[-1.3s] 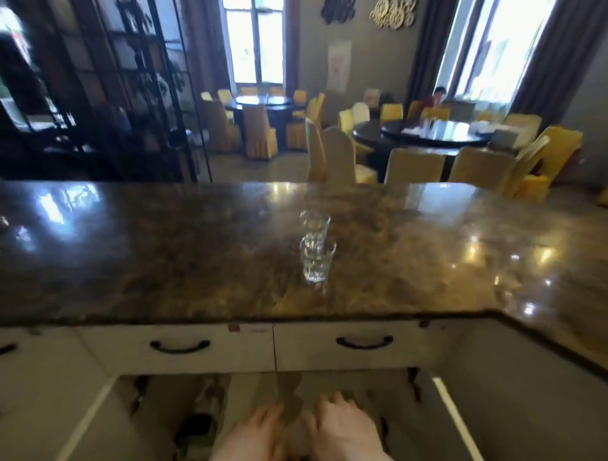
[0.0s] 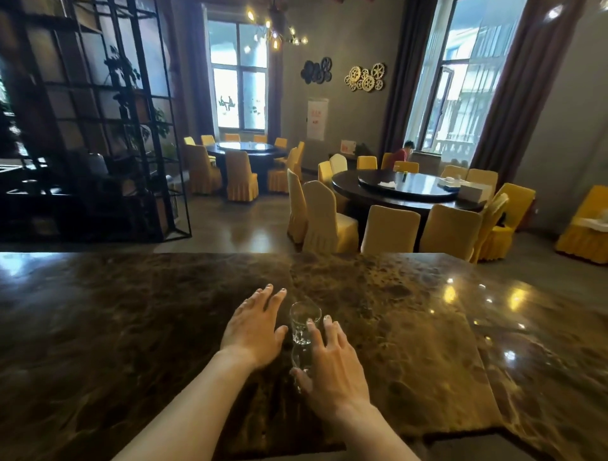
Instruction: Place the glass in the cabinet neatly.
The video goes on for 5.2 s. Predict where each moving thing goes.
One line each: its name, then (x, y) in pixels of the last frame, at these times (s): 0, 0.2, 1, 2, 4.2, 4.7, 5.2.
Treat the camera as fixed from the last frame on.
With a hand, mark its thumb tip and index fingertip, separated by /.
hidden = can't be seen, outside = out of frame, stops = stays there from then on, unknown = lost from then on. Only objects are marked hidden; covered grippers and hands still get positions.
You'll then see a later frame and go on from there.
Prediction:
small clear drinking glass: (305, 321) (305, 321) (279, 328) outside hidden hidden outside
small clear drinking glass: (303, 363) (303, 363) (292, 384) outside hidden hidden outside
left hand: (287, 324)/(283, 284) (301, 327)/(304, 289) (285, 346)/(291, 304) outside unknown
right hand: (292, 365)/(310, 314) (289, 371)/(303, 319) (277, 405)/(286, 347) outside unknown

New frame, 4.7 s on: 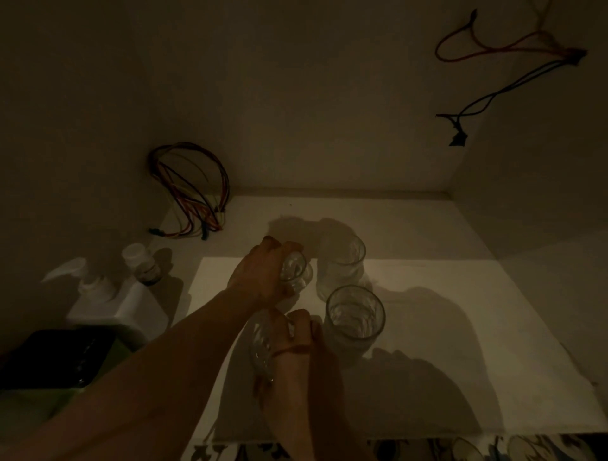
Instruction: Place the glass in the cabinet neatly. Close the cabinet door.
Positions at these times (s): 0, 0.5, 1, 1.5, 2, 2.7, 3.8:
small clear drinking glass: hidden (267, 337) (266, 333) (287, 342) stops

